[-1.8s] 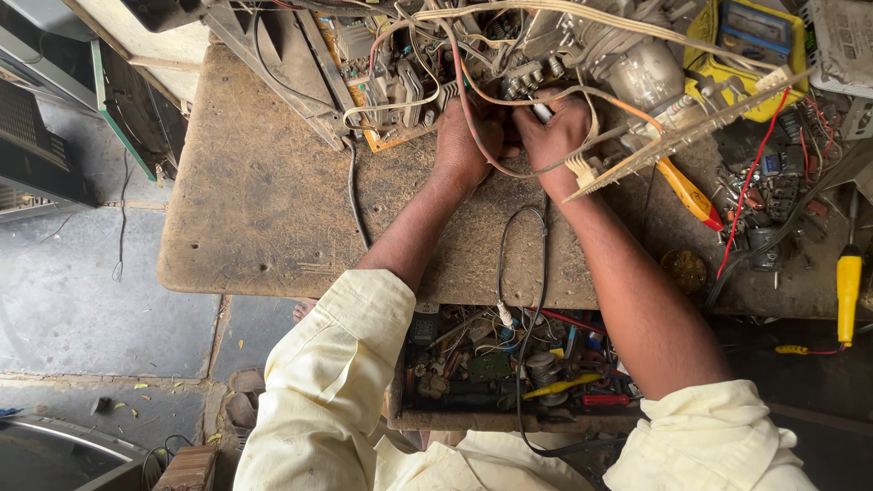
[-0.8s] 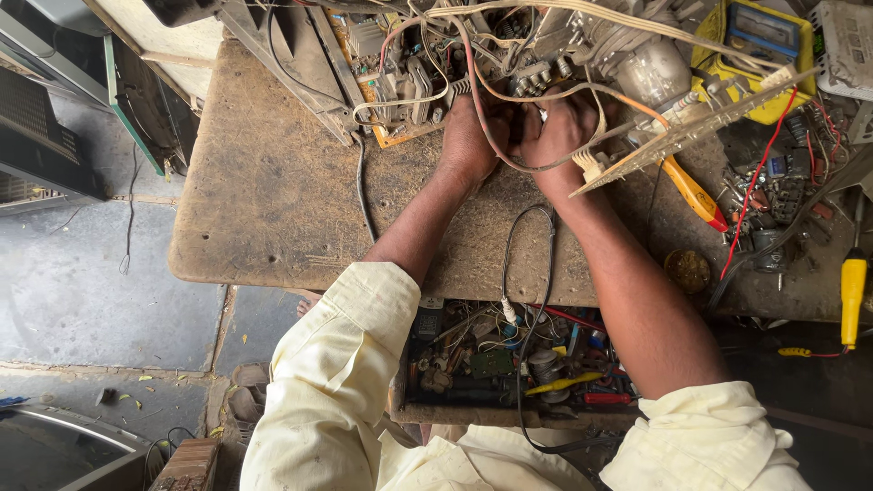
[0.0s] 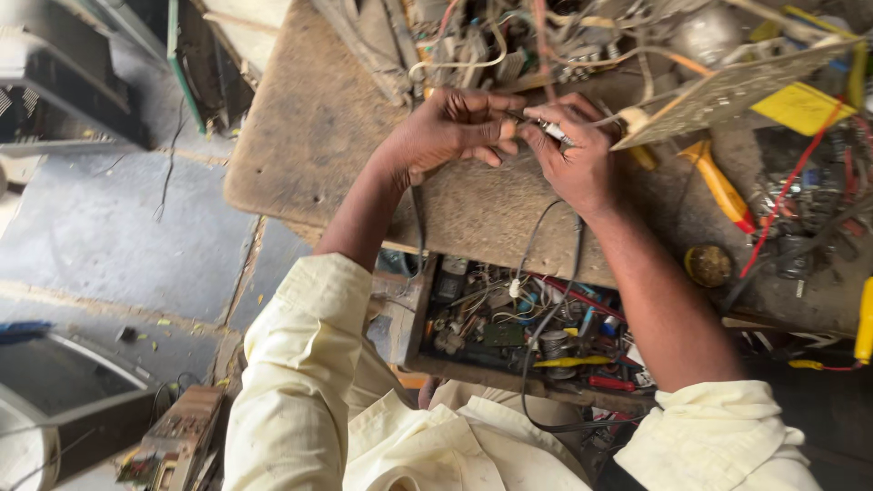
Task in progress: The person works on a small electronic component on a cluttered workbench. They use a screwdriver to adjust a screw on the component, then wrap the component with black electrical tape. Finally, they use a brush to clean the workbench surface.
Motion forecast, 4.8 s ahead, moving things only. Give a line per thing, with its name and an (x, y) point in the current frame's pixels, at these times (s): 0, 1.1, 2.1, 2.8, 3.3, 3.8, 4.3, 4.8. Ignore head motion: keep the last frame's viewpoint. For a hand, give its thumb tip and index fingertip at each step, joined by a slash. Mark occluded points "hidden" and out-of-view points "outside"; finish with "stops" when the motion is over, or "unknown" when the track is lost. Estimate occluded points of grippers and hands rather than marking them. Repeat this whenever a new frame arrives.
black cable with small metal connector and white plug: (546, 128) (524, 137) (524, 137) (520, 130) stops
left hand: (504, 131)/(519, 109) (498, 132)/(507, 114) (504, 131)/(514, 116) (502, 113)/(506, 112) stops
right hand: (523, 130)/(532, 110) (546, 151)/(540, 138) (538, 135)/(538, 139) (533, 135)/(533, 128) (528, 137)/(535, 135) (526, 142)/(530, 147) (531, 140)/(530, 147) (529, 141)/(536, 137)

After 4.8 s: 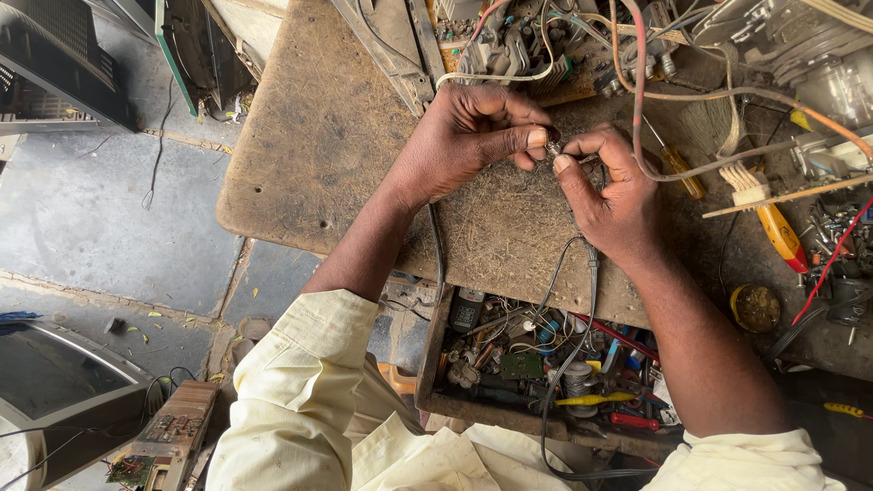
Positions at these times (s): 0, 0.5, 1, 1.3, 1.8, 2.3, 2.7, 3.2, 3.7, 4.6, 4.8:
yellow-handled screwdriver: (678, 165) (678, 165) (673, 143) (670, 130) (645, 127) (633, 131) (628, 130) (629, 128) (634, 127) (630, 145) (640, 144)
right hand: (562, 160)/(570, 155) (643, 134)/(642, 137) (673, 152)/(695, 147) (671, 121)/(687, 112) (652, 138)/(666, 114) (635, 147)/(656, 124) (632, 143)/(648, 123) (635, 141)/(652, 121) (642, 143)/(661, 118) (624, 151)/(611, 146) (672, 139)/(648, 134)

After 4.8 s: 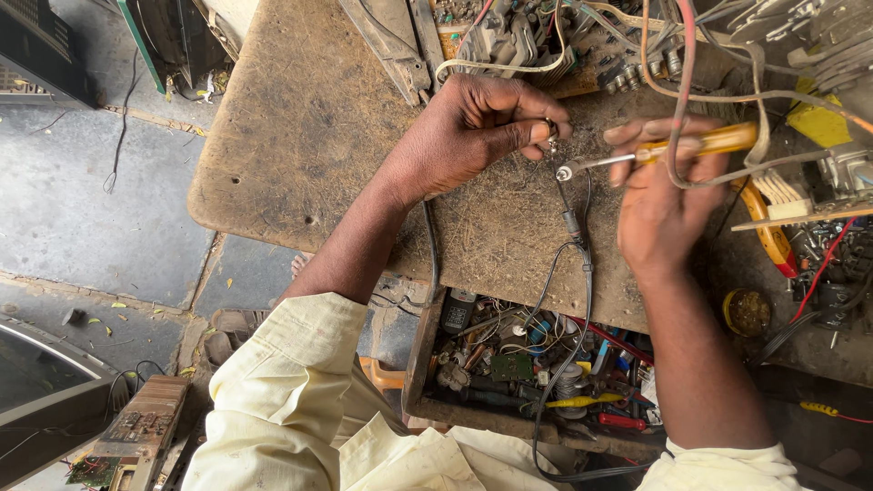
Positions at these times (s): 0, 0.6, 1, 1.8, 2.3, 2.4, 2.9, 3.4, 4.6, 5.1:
yellow-handled screwdriver: (668, 149) (658, 154) (629, 158) (604, 188) (605, 191) (604, 192) (609, 198) (675, 161) (656, 157) (651, 162)
left hand: (544, 132)/(565, 117) (543, 131)/(560, 113) (545, 135)/(561, 122) (549, 153)/(560, 140) (547, 150)/(557, 142) (548, 150)/(559, 141) (544, 133)/(556, 120) (544, 131)/(559, 118) stops
right hand: (678, 140)/(653, 134) (631, 152)/(669, 134) (583, 159)/(590, 145) (556, 170)/(569, 154) (558, 173)/(569, 156) (558, 174)/(568, 155) (561, 172)/(574, 148) (657, 131)/(657, 130) (619, 151)/(660, 135) (614, 160)/(666, 127)

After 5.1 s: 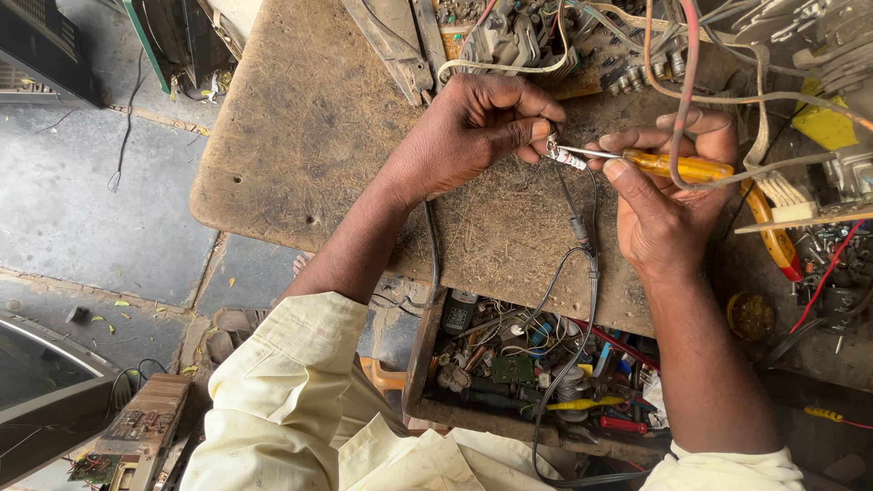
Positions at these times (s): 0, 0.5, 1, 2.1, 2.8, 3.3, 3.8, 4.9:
yellow-handled screwdriver: (655, 164) (651, 164) (659, 164) (659, 163) (679, 138) (668, 144) stops
right hand: (617, 162)/(670, 129) (614, 161)/(664, 134) (623, 163)/(667, 138) (623, 163)/(667, 136) (655, 141)/(676, 124) (631, 152)/(654, 136) (623, 154)/(645, 139) (624, 152)/(653, 142)

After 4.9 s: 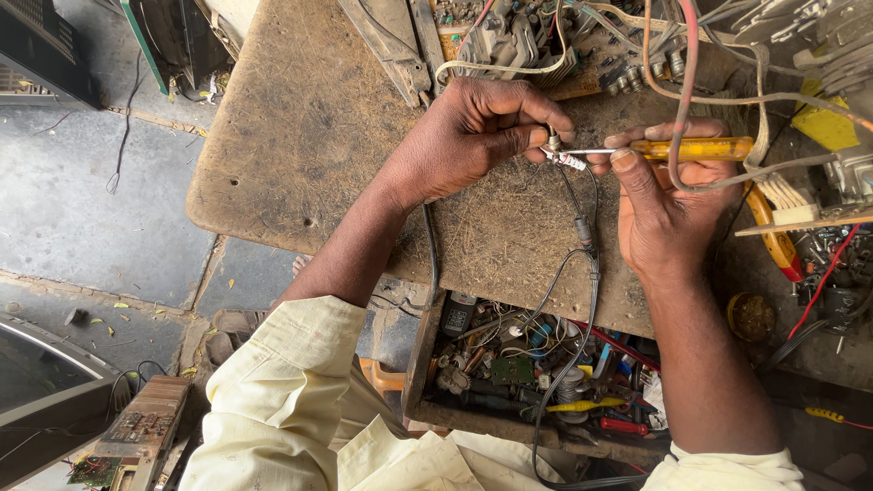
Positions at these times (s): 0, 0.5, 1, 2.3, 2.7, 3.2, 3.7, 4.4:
right hand: (623, 153)/(652, 142) (618, 157)/(647, 144) (633, 154)/(660, 138) (628, 153)/(662, 140) (622, 157)/(652, 139) (626, 149)/(654, 134) (628, 151)/(660, 139) (653, 138)/(676, 128)

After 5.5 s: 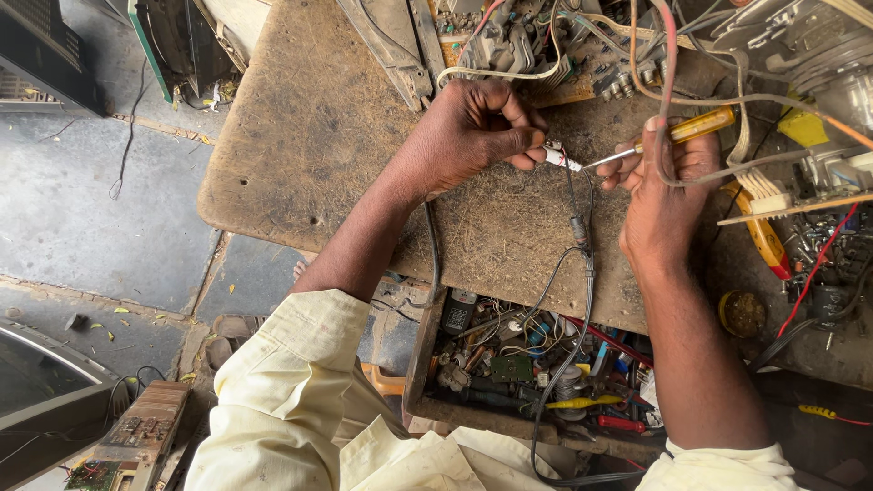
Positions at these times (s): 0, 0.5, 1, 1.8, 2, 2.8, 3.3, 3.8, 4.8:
yellow-handled screwdriver: (664, 140) (617, 132) (603, 160) (576, 218) (578, 224) (573, 229) (568, 227) stops
left hand: (533, 134)/(522, 141) (545, 139)/(545, 131) (559, 168)/(564, 155) (535, 158)/(541, 155) (534, 159)/(542, 154) (533, 164)/(538, 158) (532, 162)/(537, 157) stops
right hand: (656, 122)/(658, 133) (622, 138)/(638, 128) (625, 152)/(637, 139) (563, 211)/(583, 198) (563, 217)/(583, 204) (559, 223)/(574, 212) (556, 222)/(572, 208) (553, 219)/(566, 207) (546, 215)/(560, 212)

